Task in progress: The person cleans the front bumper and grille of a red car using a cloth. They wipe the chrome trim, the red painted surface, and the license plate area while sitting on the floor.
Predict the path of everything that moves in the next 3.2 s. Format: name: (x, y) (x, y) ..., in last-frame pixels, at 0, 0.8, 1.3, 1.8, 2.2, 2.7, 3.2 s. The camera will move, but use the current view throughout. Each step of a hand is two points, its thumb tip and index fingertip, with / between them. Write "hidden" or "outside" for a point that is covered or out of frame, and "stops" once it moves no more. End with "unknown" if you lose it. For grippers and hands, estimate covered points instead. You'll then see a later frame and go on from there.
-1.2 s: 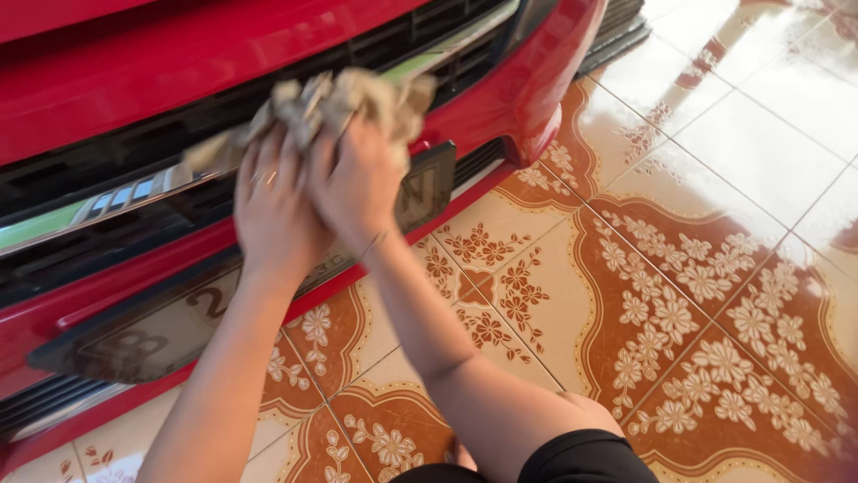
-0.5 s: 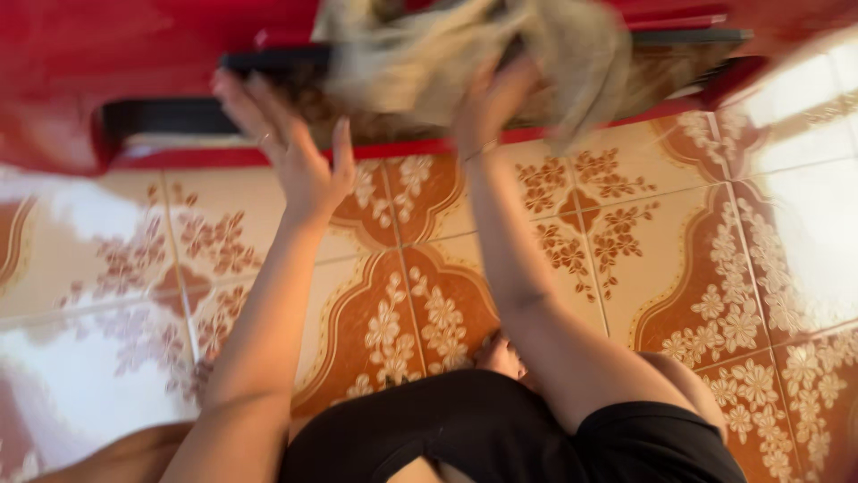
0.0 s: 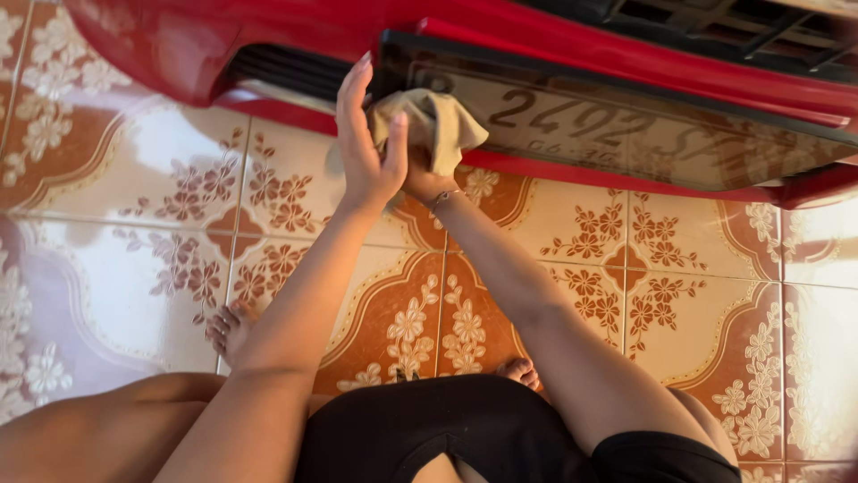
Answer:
beige cleaning cloth: (424, 125) (322, 121) (360, 108) (381, 125) (378, 119) (373, 121) (423, 155)
left hand: (388, 114)/(359, 70) (268, 141)/(277, 140) (318, 104)/(299, 73) (414, 142)/(384, 109) (426, 146)/(389, 110) (426, 145)/(385, 112) (453, 177)/(429, 140)
right hand: (383, 152)/(385, 117) (349, 140)/(360, 115) (353, 148)/(354, 101) (448, 158)/(457, 149) (455, 167)/(466, 154) (445, 174)/(462, 152) (459, 171)/(469, 158)

